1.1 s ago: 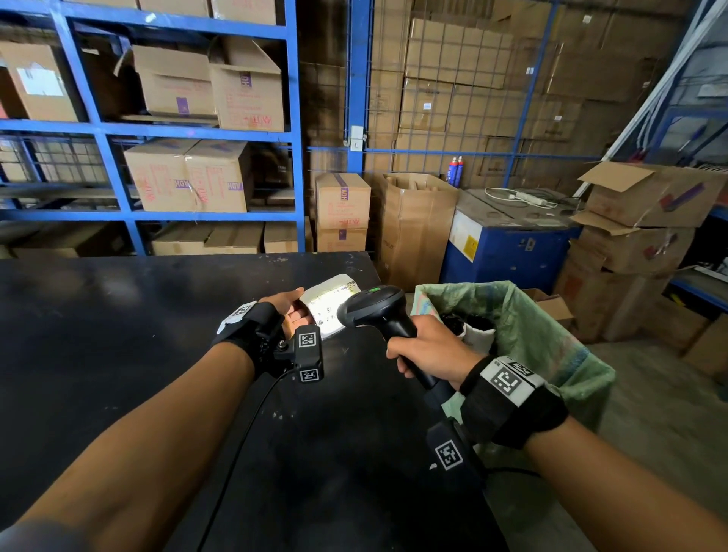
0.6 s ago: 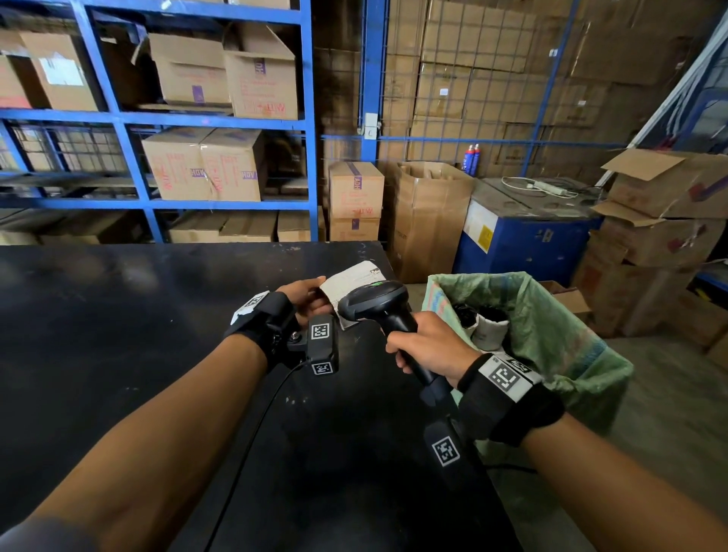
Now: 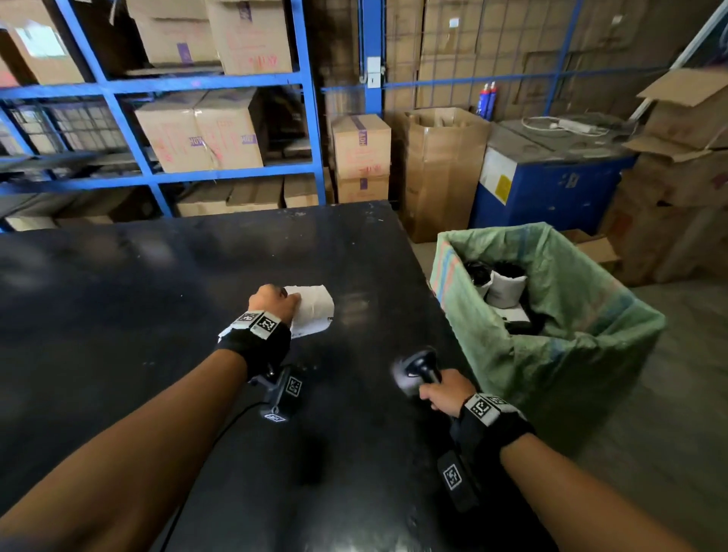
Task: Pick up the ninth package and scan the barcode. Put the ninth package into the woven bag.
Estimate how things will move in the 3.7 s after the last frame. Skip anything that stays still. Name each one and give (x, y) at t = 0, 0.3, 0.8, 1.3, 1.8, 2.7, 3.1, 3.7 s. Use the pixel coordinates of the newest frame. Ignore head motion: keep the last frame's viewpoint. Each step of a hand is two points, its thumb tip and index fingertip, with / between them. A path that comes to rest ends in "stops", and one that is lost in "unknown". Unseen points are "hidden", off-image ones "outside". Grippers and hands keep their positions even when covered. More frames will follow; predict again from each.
black wrapped package with white label: (306, 310) (306, 332) (440, 285) (517, 256) (502, 307) (511, 301) (504, 302) (504, 302)
black handheld barcode scanner: (429, 377) (426, 395) (426, 402) (426, 402) (426, 402) (426, 402) (426, 402) (430, 381)
left hand: (298, 297)/(290, 306) (299, 322)/(296, 315) (436, 269)/(436, 266) (504, 242)/(487, 215) (480, 303)/(457, 274) (436, 311)/(409, 306) (346, 410)/(317, 393) (338, 445)/(312, 406)
right hand: (414, 394)/(422, 396) (415, 402)/(425, 405) (474, 281)/(480, 233) (533, 254)/(541, 249) (519, 300)/(529, 304) (514, 273)/(510, 267) (446, 365)/(456, 360) (423, 387)/(442, 382)

